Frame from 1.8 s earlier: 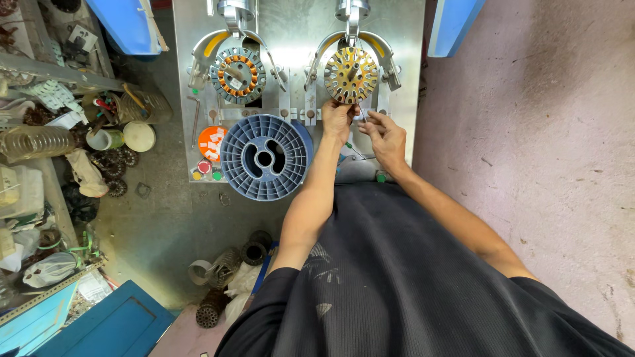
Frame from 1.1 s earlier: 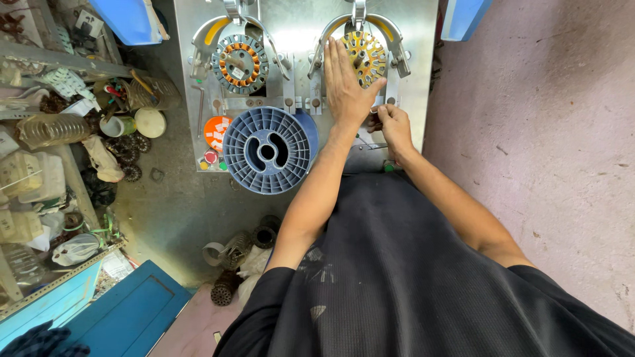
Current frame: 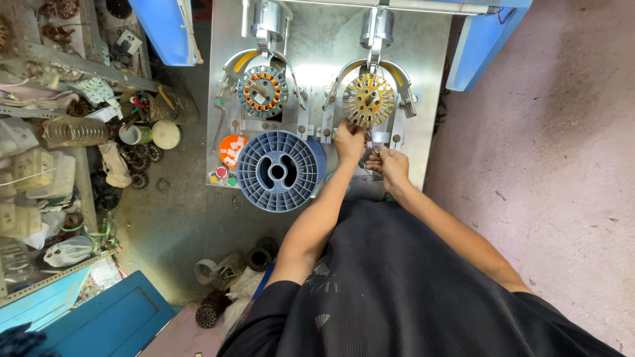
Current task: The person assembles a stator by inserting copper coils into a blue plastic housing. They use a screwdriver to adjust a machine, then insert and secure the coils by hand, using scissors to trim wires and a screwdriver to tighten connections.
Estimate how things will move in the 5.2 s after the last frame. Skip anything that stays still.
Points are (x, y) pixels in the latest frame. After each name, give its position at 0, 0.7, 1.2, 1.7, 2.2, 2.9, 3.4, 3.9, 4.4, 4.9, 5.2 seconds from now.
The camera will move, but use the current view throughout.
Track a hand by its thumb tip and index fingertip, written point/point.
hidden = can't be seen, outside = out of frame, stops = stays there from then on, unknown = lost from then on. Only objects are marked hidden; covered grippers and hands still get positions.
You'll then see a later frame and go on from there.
small metal hex key: (375, 147) (371, 139) (371, 136) (373, 138) (373, 134) (414, 141) (412, 148) stops
left hand: (367, 121)/(357, 111) (370, 113)/(371, 117) (368, 109)/(370, 112) (375, 109)/(374, 117) (372, 109)/(374, 113) (387, 122)/(343, 91) (389, 121)/(343, 89) (391, 121)/(346, 88) (393, 120)/(347, 89) (394, 117)/(348, 86) (394, 114)/(348, 83)
right hand: (382, 144)/(372, 150) (379, 138)/(371, 145) (379, 132)/(372, 137) (377, 137)/(374, 144) (375, 136)/(376, 142) (415, 154)/(416, 155) (407, 167)/(422, 152) (401, 190)/(416, 183) (400, 196)/(416, 181) (408, 191)/(414, 188) (407, 191)/(413, 188)

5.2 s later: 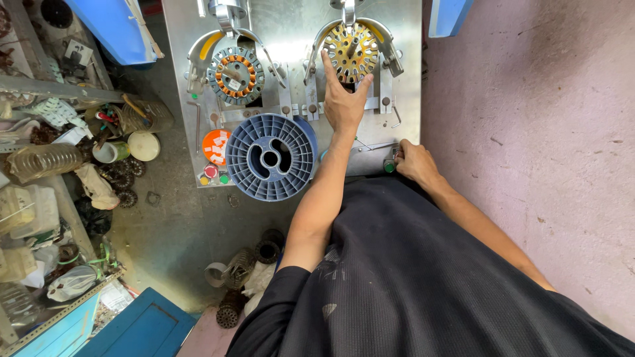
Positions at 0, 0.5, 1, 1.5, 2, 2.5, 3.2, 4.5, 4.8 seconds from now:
left hand: (372, 77)/(320, 51) (374, 77)/(322, 52) (371, 79)/(322, 56) (366, 84)/(314, 56) outside (334, 101)/(343, 99) (331, 135)/(339, 135) (366, 138)/(367, 139) (354, 138)/(355, 139)
right hand: (397, 158)/(402, 153) (352, 76)/(355, 75) (339, 65)/(339, 56) (372, 131)/(375, 114) (397, 161)/(395, 148) (389, 155)/(399, 142) (385, 166)/(396, 149) (375, 96)/(365, 98) (354, 26)/(350, 24)

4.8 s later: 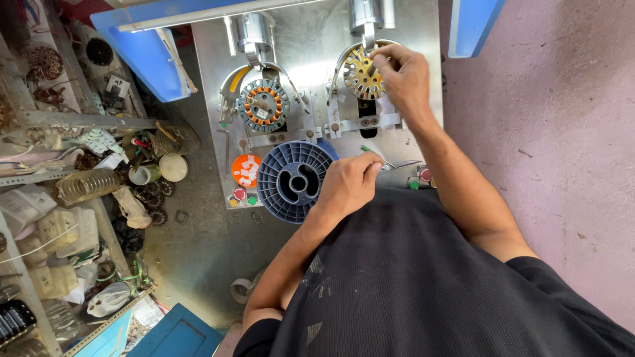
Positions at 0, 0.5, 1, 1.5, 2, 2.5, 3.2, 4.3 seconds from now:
left hand: (382, 165)/(383, 166) (307, 311)/(311, 303) (369, 284)/(383, 277) (413, 289)/(393, 268) (412, 293)/(389, 271) (410, 256)/(391, 241) (410, 157)/(401, 159) (396, 136)/(395, 133)
right hand: (377, 57)/(373, 56) (397, 42)/(396, 44) (393, 61)/(396, 65) (392, 44)/(393, 49) (390, 41)/(390, 43) (391, 38)/(389, 42) (411, 159)/(412, 151) (425, 136)/(431, 137)

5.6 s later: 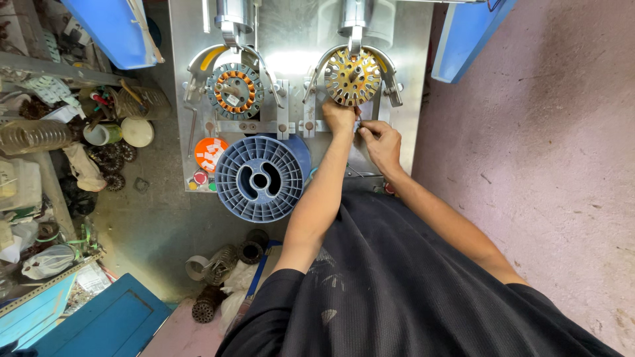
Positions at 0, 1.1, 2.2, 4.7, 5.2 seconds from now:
small metal hex key: (360, 122) (358, 126) (385, 147) hidden hidden
left hand: (350, 95)/(354, 97) (347, 92)/(351, 93) (368, 129)/(361, 127) outside outside
right hand: (363, 128)/(363, 122) (364, 124)/(361, 129) (389, 151)/(382, 152) outside outside

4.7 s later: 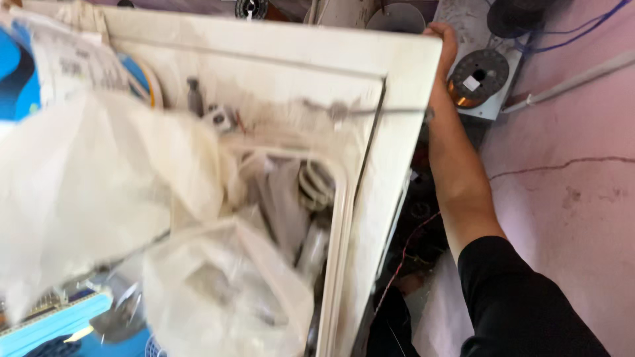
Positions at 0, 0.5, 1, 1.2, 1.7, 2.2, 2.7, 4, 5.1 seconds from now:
rusty brown stator with copper coils: hidden hidden hidden hidden hidden hidden hidden (59, 278) outside
left hand: (364, 347)/(348, 355) outside outside outside (150, 336)/(144, 329) (128, 284)/(126, 276) (74, 199)/(68, 195) (47, 279)/(50, 269) outside
right hand: outside (463, 223)/(461, 221) outside outside outside (148, 351)/(150, 352) (124, 323)/(123, 321) outside outside

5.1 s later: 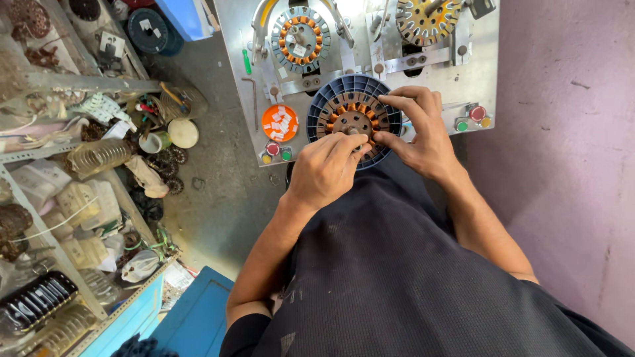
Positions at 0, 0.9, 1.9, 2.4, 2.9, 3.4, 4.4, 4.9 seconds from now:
rusty brown stator with copper coils: (352, 123) (347, 131) (372, 117) (375, 111) (352, 120) (344, 124) (347, 121) (347, 126)
short piece of thin copper wire: hidden hidden (506, 173) (372, 142) (330, 198) hidden hidden hidden
left hand: (366, 149)/(359, 141) (341, 153)/(336, 113) (368, 119)/(358, 122) (361, 139)/(356, 139) (300, 239)/(287, 242) (244, 348)/(283, 292) (371, 133)/(349, 128) (363, 133)/(348, 137)
right hand: (376, 139)/(383, 96) (375, 136)/(361, 133) (471, 111)/(466, 99) (448, 89)/(446, 79) (393, 118)/(384, 106) (372, 127)/(367, 122) (363, 121)/(355, 112) (377, 131)/(364, 122)

